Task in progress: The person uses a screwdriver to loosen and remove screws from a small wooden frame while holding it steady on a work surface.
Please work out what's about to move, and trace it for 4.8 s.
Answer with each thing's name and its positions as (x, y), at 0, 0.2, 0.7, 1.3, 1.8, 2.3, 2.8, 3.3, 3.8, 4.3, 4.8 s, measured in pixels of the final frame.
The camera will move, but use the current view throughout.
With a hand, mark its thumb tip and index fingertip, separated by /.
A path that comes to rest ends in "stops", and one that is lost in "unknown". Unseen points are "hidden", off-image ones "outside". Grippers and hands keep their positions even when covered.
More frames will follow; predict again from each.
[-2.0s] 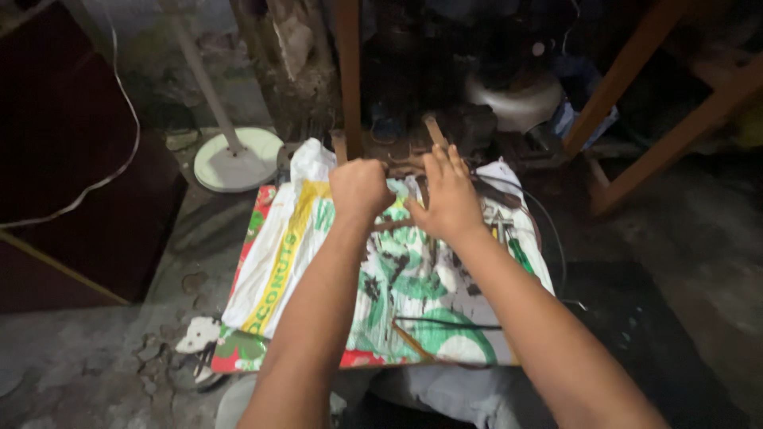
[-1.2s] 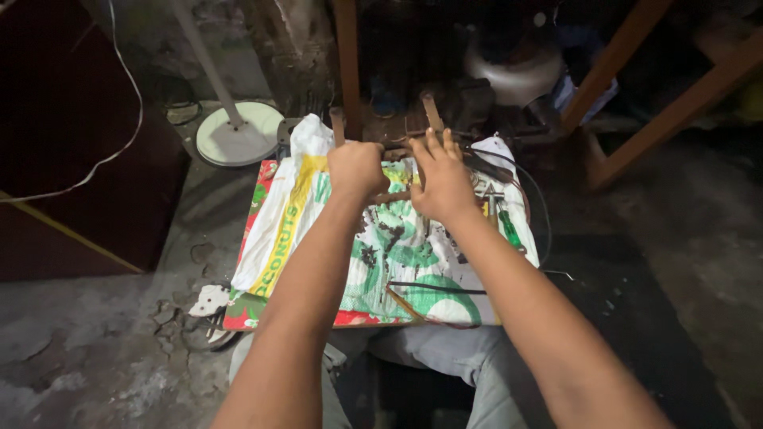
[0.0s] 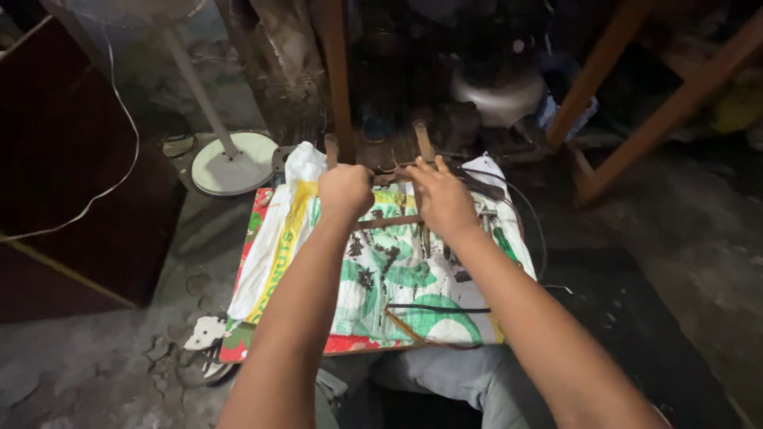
folded brown sandpaper strip: (403, 174) (403, 174) (401, 172) (397, 168) (394, 169) (397, 164) (408, 143) (419, 150) (414, 138) (421, 151) (414, 144)
right hand: (425, 190)/(411, 168) (427, 187)/(410, 167) (427, 196)/(405, 166) (417, 209)/(402, 168) (412, 221)/(399, 164) (404, 220)/(400, 162) (414, 203)/(412, 141) (414, 215)/(422, 150) (413, 198)/(415, 140) (418, 212)/(420, 153) (415, 199)/(413, 142)

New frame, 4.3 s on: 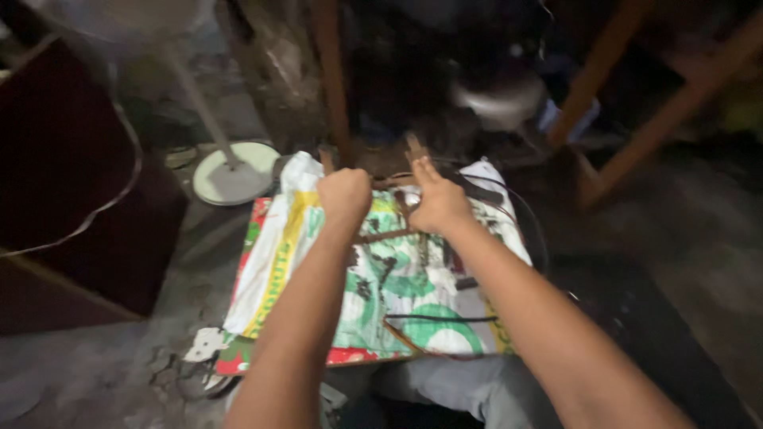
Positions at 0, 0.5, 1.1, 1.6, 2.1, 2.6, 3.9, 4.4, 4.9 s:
rusty brown frame: (393, 207) (391, 207) (389, 208) (390, 205) (391, 204) (388, 199) (380, 197) (386, 199) (387, 195)
folded brown sandpaper strip: (417, 157) (411, 150) (414, 171) (402, 142) (417, 169) (405, 144) (386, 159) (386, 169) (372, 142)
right hand: (416, 218)/(417, 159) (412, 205)/(410, 148) (413, 247)/(415, 172) (411, 194)/(403, 137) (423, 242)/(418, 174) (416, 194)/(406, 144) (398, 215)/(389, 162) (409, 177)/(398, 164) (380, 148)/(380, 142)

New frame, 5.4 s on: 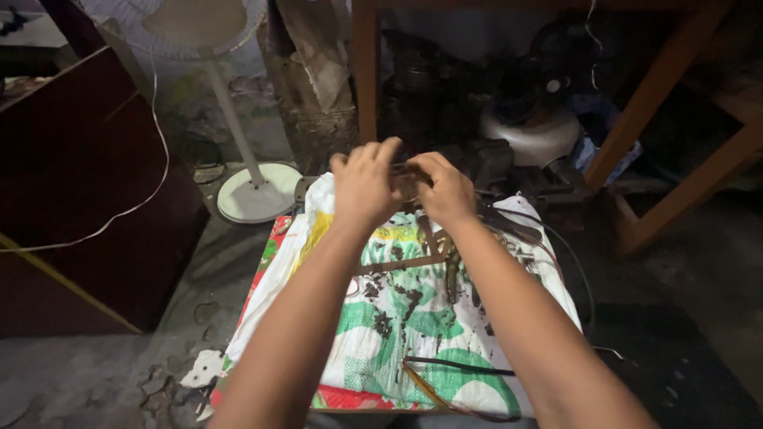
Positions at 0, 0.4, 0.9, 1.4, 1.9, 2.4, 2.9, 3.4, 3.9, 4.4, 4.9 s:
rusty brown frame: (415, 236) (399, 236) (403, 237) (405, 240) (403, 243) (400, 246) (407, 245) (423, 245) stops
folded brown sandpaper strip: (404, 173) (341, 142) (341, 131) (358, 137) (357, 141) (362, 141) (366, 146) (372, 143) (374, 146) (379, 152) (416, 174)
green-handled screwdriver: (540, 288) (540, 288) (540, 288) (540, 288) (540, 288) (540, 288) (540, 288) (550, 298) (511, 244) (452, 160) (449, 163)
left hand: (402, 180)/(391, 152) (347, 157)/(341, 158) (360, 173)/(332, 154) (354, 176)/(337, 161) (360, 181)/(335, 162) (361, 179)/(337, 161) (362, 182)/(341, 164) (361, 179)/(344, 162) (361, 178)/(344, 163) (363, 179)/(357, 164) (407, 199)/(405, 193)
right hand: (416, 179)/(410, 163) (417, 192)/(428, 149) (422, 203)/(411, 201) (429, 204)/(424, 174) (424, 199)/(454, 155) (423, 204)/(454, 157) (447, 203)/(453, 170) (543, 288)/(548, 278) (548, 205)/(552, 202) (449, 171)/(458, 159) (450, 174)/(458, 161)

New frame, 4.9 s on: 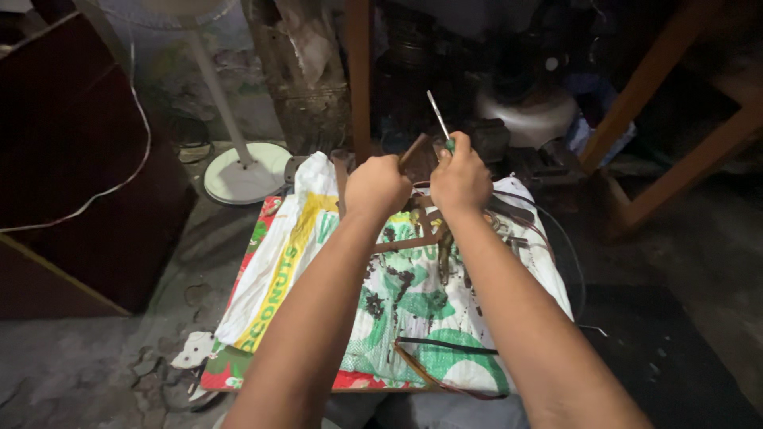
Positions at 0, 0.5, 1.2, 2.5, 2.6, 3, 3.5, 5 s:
folded brown sandpaper strip: (411, 151) (412, 140) (414, 142) (412, 146) (412, 145) (429, 150) (444, 175) (424, 149)
green-handled screwdriver: (447, 137) (461, 161) (453, 166) (475, 163) (474, 166) (470, 170) (461, 158) (478, 166)
left hand: (401, 176)/(400, 171) (401, 164)/(394, 166) (403, 166)/(395, 167) (403, 163)/(393, 169) (402, 162)/(393, 168) (413, 172)/(407, 167) (437, 190)/(421, 190) (417, 169)/(411, 174)
right hand: (446, 152)/(454, 138) (464, 170)/(468, 155) (447, 185)/(462, 175) (477, 165)/(474, 159) (475, 168)/(471, 160) (468, 178)/(465, 168) (465, 174)/(456, 155) (479, 168)/(477, 171)

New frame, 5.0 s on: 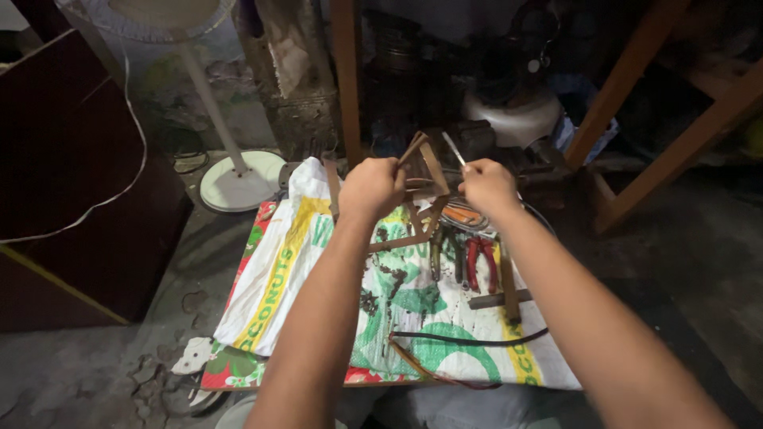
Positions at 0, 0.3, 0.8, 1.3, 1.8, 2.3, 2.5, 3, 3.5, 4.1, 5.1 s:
rusty brown frame: (409, 211) (409, 211) (409, 211) (409, 211) (409, 211) (409, 211) (409, 211) (409, 211) (385, 210) stops
folded brown sandpaper strip: (411, 150) (416, 154) (419, 157) (364, 120) (382, 131) (382, 144) (387, 172) (398, 246) stops
green-handled screwdriver: (463, 163) (458, 170) (461, 150) (399, 128) (411, 125) (428, 125) (428, 124) (373, 143) (367, 144) (401, 133) (390, 140)
left hand: (405, 170)/(399, 174) (409, 178)/(404, 183) (415, 176)/(408, 185) (381, 149)/(368, 146) (383, 156)/(377, 157) (381, 162)/(376, 160) (390, 158)/(379, 163) (372, 141)/(366, 145) (351, 166)/(320, 153) (346, 179)/(318, 148) (347, 176)/(319, 149)
right hand: (466, 166)/(464, 169) (440, 131)/(441, 139) (440, 147)/(452, 138) (393, 138)/(400, 123) (409, 142)/(408, 117) (414, 133)/(422, 106) (413, 132)/(425, 106) (377, 165)/(374, 140) (370, 146)/(379, 141) (429, 116)/(420, 119) (398, 129)/(411, 121)

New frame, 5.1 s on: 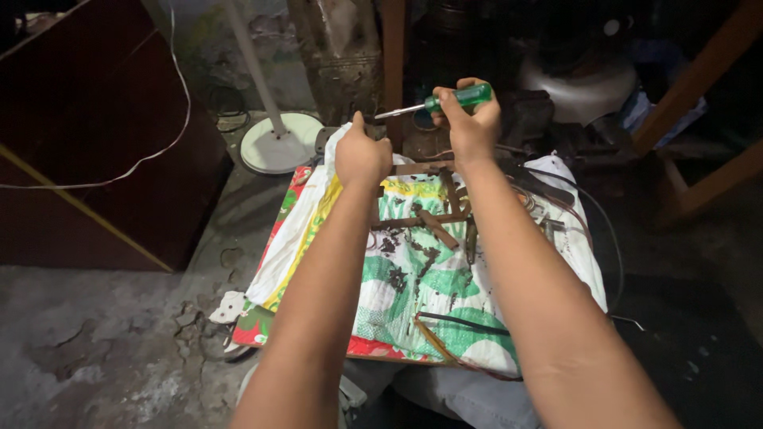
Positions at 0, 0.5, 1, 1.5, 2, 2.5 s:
rusty brown frame: (423, 186) (420, 185) (418, 184) (447, 166) (450, 169) (416, 182)
green-handled screwdriver: (434, 105) (427, 107) (425, 103) (384, 113) (393, 118) (434, 74)
left hand: (384, 142)/(356, 111) (379, 145)/(356, 113) (379, 145)/(357, 111) (379, 125)/(369, 121) (390, 122)/(368, 133) (376, 146)/(359, 123)
right hand: (444, 92)/(459, 84) (425, 104)/(449, 90) (416, 96)/(437, 85) (364, 116)/(368, 105) (387, 106)/(394, 103) (422, 68)/(438, 57)

